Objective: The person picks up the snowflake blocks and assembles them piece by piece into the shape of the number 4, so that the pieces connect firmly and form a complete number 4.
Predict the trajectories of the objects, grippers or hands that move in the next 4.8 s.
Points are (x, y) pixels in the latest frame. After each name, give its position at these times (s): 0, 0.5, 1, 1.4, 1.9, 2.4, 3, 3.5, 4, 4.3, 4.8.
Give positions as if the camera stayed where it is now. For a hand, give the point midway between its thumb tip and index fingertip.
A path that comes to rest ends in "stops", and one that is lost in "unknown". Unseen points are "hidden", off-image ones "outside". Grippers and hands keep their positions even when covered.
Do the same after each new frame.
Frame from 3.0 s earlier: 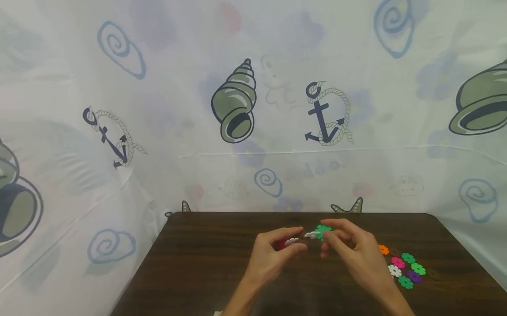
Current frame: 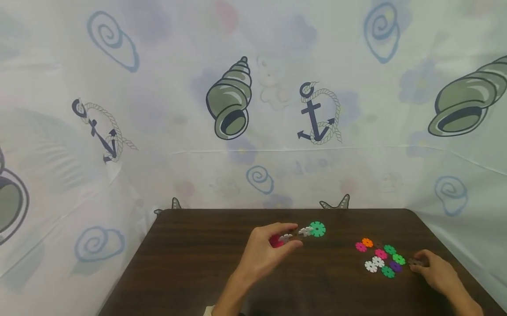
brown snowflake block: (412, 262) (407, 255) (394, 238) (384, 230) (374, 223) (364, 219) (351, 215) (348, 216) (337, 217) (334, 220) (333, 223)
right hand: (404, 261) (402, 251) (388, 235) (380, 229) (371, 222) (358, 218) (346, 217) (343, 218) (333, 222) stops

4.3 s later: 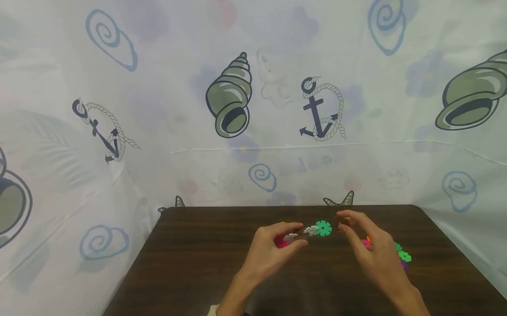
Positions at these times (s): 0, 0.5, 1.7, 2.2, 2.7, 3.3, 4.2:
brown snowflake block: (335, 219) (334, 222) (328, 225) (329, 224) (328, 223) (328, 226) (329, 235)
left hand: (299, 235) (300, 234) (295, 234) (296, 235) (296, 235) (295, 239) (286, 232)
right hand: (333, 221) (333, 221) (325, 227) (325, 224) (324, 223) (323, 226) (323, 237)

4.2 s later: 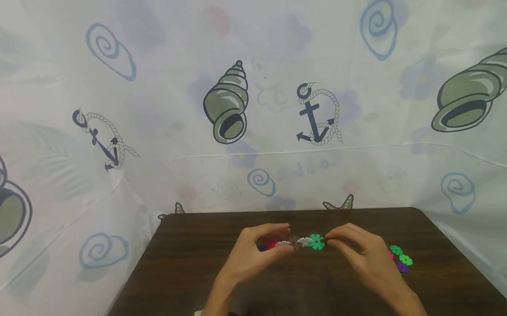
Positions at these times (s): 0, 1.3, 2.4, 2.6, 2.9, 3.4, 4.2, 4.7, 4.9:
multicolored snowflake block chain: (292, 241) (297, 199) (269, 214) (265, 220) (265, 220) (269, 220) stops
brown snowflake block: (326, 239) (319, 222) (289, 232) (287, 236) (285, 242) stops
left hand: (283, 237) (261, 232) (275, 233) (273, 236) (272, 242) stops
right hand: (321, 241) (313, 224) (283, 236) (281, 238) (280, 242) (325, 229) (406, 243) (398, 259) (398, 261)

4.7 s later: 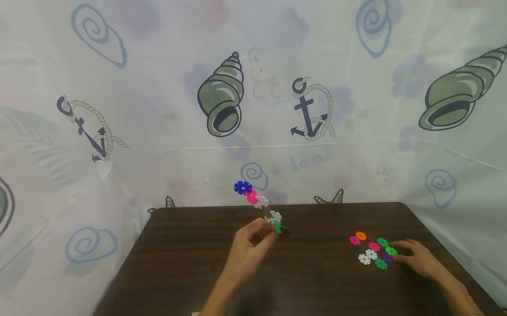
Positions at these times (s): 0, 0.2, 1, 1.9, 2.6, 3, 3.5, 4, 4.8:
multicolored snowflake block chain: (267, 211) (267, 210) (266, 208) (266, 208) (264, 206) (267, 213) (271, 216) (275, 216) (276, 222)
lime green snowflake block: (391, 251) (392, 252) (380, 229) (360, 210) (335, 212) (319, 215) (306, 216) (304, 215) (297, 230)
right hand: (384, 248) (384, 250) (373, 228) (351, 211) (327, 211) (311, 212) (295, 218) (290, 221) (287, 228)

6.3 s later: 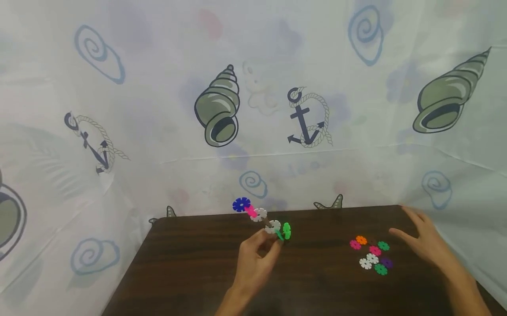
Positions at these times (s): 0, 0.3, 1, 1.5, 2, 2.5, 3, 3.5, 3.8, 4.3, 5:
brown snowflake block: (284, 239) (282, 241) (278, 244) (279, 245) (279, 244) (279, 245) (280, 246) (283, 247) (283, 248) (285, 250) (288, 253)
lime green snowflake block: (287, 231) (285, 233) (281, 235) (282, 236) (282, 235) (282, 236) (283, 237) (285, 238) (286, 239) (288, 241) (291, 244)
green snowflake block: (383, 246) (383, 246) (383, 246) (380, 257) (373, 252) (357, 240) (342, 237) (326, 237) (315, 237) (286, 243) (264, 245)
left hand: (276, 241) (274, 242) (270, 246) (270, 246) (271, 247) (271, 246) (272, 248) (273, 249) (274, 249) (275, 251) (280, 252)
right hand: (389, 217) (395, 234) (380, 251) (376, 253) (371, 244) (358, 231) (347, 226) (335, 224) (329, 221) (315, 224) (295, 230)

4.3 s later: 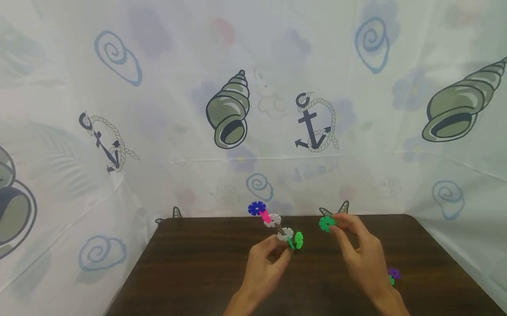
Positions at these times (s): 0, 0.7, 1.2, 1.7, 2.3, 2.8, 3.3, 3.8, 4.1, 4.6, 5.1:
green snowflake block: (327, 224) (309, 229) (306, 231) stops
right hand: (326, 223) (307, 228) (302, 230) (301, 231) (301, 229) (354, 219) (402, 235) (397, 248) (381, 244) (375, 243) (373, 247)

